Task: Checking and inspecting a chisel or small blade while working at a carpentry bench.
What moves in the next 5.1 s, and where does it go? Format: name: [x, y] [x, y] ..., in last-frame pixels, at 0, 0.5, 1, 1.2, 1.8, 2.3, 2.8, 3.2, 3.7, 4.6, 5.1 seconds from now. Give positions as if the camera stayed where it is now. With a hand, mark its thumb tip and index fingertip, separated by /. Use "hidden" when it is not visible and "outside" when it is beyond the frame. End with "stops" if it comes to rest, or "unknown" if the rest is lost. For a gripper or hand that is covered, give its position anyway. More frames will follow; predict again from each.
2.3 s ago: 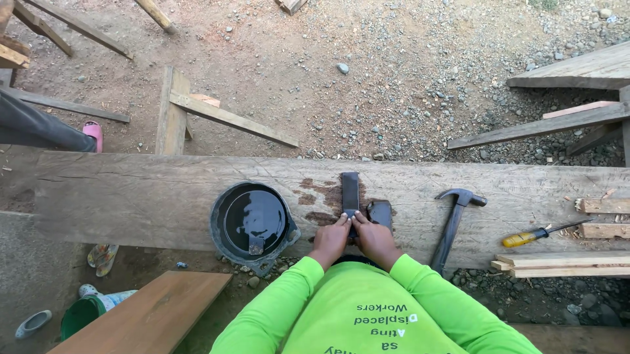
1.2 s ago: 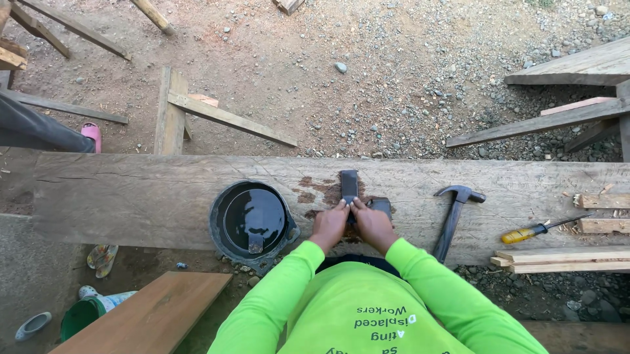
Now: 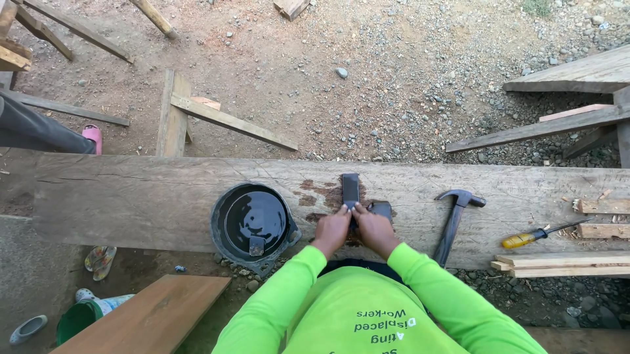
flat dark steel blade: [350, 209] [351, 199] [351, 195] [351, 207] [351, 207] [350, 196] [353, 195] [354, 211] [354, 214] [353, 196] [351, 204]
left hand: [344, 218]/[345, 215] [346, 206]/[345, 207] [344, 205]/[347, 203] [344, 217]/[346, 212] [344, 215]/[347, 213] [345, 204]/[346, 203] [347, 203]/[348, 200] [348, 218]/[350, 214] [346, 225]/[350, 217] [348, 203]/[349, 202] [345, 212]/[347, 209]
right hand: [363, 227]/[355, 210] [360, 216]/[354, 197] [361, 211]/[355, 196] [363, 226]/[356, 207] [365, 223]/[356, 207] [360, 212]/[354, 194] [364, 213]/[357, 196] [363, 232]/[357, 211] [365, 234]/[359, 214] [363, 214]/[357, 197] [362, 223]/[355, 207]

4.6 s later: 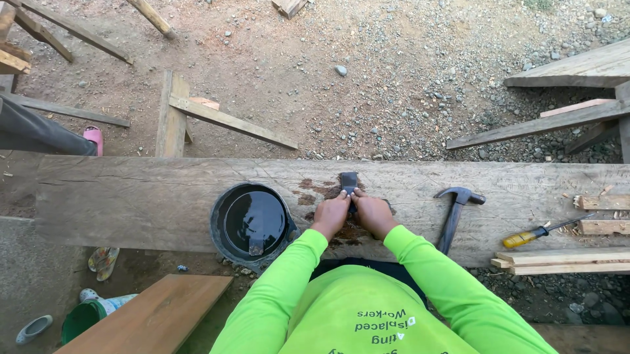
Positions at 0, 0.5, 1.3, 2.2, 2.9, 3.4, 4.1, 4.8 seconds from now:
flat dark steel blade: [349, 196] [347, 204] [348, 195] [349, 217] [347, 208] [348, 218] [348, 211] [347, 194]
left hand: [345, 203]/[345, 201] [342, 212]/[344, 208] [343, 204]/[344, 202] [342, 226]/[346, 219] [341, 217]/[345, 211] [344, 227]/[346, 221] [340, 221]/[344, 216] [341, 203]/[343, 200]
right hand: [360, 213]/[353, 196] [359, 222]/[352, 206] [357, 212]/[351, 194] [356, 238]/[352, 217] [355, 230]/[352, 210] [356, 238]/[352, 217] [357, 233]/[352, 214] [356, 214]/[350, 196]

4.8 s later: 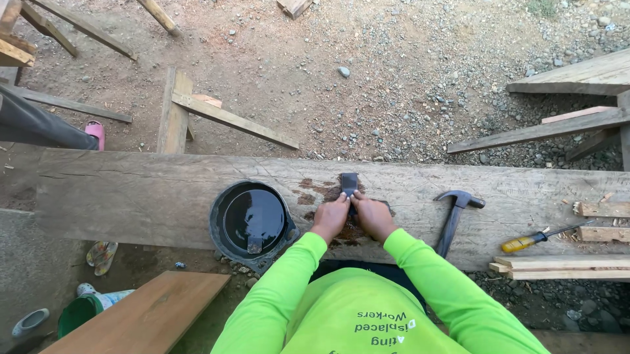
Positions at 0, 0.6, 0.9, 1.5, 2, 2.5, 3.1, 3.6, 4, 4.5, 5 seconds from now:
flat dark steel blade: [349, 198] [349, 204] [349, 220] [350, 221] [351, 212] [352, 201] [353, 201] [352, 200] [351, 211] [353, 220] [354, 218]
left hand: [344, 206]/[345, 203] [343, 211]/[346, 208] [344, 229]/[348, 222] [344, 228]/[347, 223] [347, 219]/[347, 218] [345, 210]/[348, 206] [346, 209]/[347, 206] [348, 206]/[348, 205] [344, 219]/[346, 216] [344, 232]/[350, 221] [347, 227]/[351, 220]
right hand: [359, 218]/[353, 199] [361, 222]/[355, 205] [360, 240]/[355, 220] [358, 241]/[354, 220] [361, 229]/[355, 211] [359, 221]/[353, 201] [361, 220]/[355, 199] [361, 217]/[355, 200] [360, 232]/[354, 212] [360, 241]/[355, 219] [363, 240]/[359, 220]

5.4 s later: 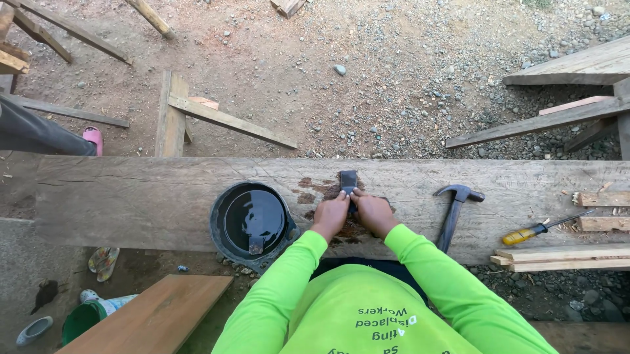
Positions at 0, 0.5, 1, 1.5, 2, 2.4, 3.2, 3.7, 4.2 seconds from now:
flat dark steel blade: [349, 196] [349, 194] [349, 199] [349, 211] [353, 217] [351, 204] [352, 207] [352, 213] [351, 213]
left hand: [344, 203]/[344, 200] [344, 201]/[346, 197] [340, 209]/[346, 202] [343, 221]/[347, 213] [346, 228]/[350, 220] [342, 216]/[348, 208] [342, 218]/[347, 211] [345, 223]/[349, 214] [344, 225]/[349, 215]
right hand: [358, 213]/[352, 194] [358, 213]/[353, 194] [360, 220]/[355, 202] [358, 232]/[353, 213] [360, 239]/[356, 218] [362, 222]/[356, 205] [361, 230]/[356, 210] stops

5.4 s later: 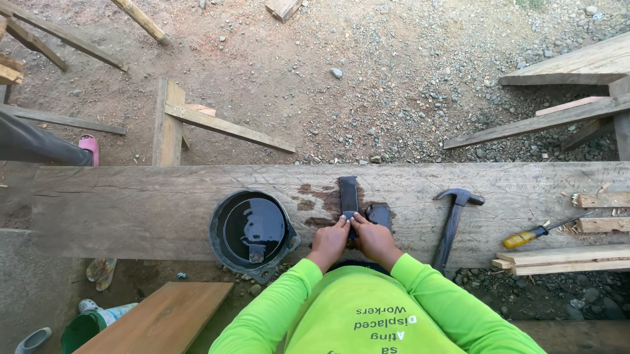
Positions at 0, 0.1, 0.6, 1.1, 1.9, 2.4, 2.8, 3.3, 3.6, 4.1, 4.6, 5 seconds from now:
flat dark steel blade: [349, 219] [348, 212] [350, 217] [349, 217] [349, 205] [348, 211] [348, 215] [347, 204] [346, 205] [348, 217] [347, 218] [349, 199]
left hand: [341, 232]/[347, 221] [338, 224]/[345, 215] [343, 227]/[348, 219] [342, 228]/[347, 219] [342, 215]/[346, 208] [340, 224]/[344, 214] [340, 228]/[346, 216] [341, 215]/[345, 207] [337, 218]/[342, 209] [339, 229]/[345, 218] [344, 235]/[346, 220] [342, 208]/[345, 204]
right hand: [358, 241]/[353, 219] [359, 234]/[352, 213] [358, 238]/[353, 215] [359, 237]/[353, 217] [361, 224]/[354, 205] [358, 233]/[352, 213] [359, 235]/[353, 214] [359, 223]/[352, 203] [357, 227]/[351, 208] [356, 239]/[352, 216] [357, 239]/[352, 218] [357, 218]/[351, 198]

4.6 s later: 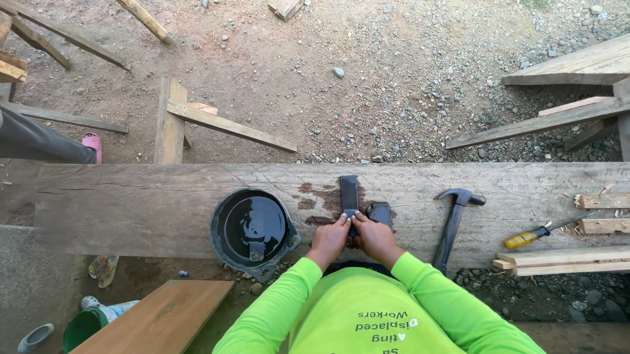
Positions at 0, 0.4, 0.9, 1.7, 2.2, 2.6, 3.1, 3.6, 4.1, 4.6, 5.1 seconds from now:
flat dark steel blade: [349, 218] [351, 199] [351, 198] [351, 217] [352, 213] [349, 198] [338, 206] [391, 227] [402, 264] [399, 291] [389, 293]
left hand: [346, 234]/[348, 220] [345, 208]/[347, 204] [346, 205]/[348, 201] [345, 229]/[348, 219] [344, 225]/[349, 216] [344, 206]/[347, 199] [340, 209]/[341, 205] [362, 239]/[383, 238] [362, 268]/[397, 265] [364, 311]/[390, 289] [364, 326]/[394, 297]
right hand: [359, 239]/[354, 218] [360, 218]/[354, 198] [360, 219]/[355, 199] [359, 238]/[355, 216] [363, 232]/[357, 213] [359, 214]/[353, 197] [374, 238]/[386, 214] [387, 242]/[378, 212] [407, 268]/[381, 249] [401, 299]/[386, 299] [394, 298]/[374, 296]

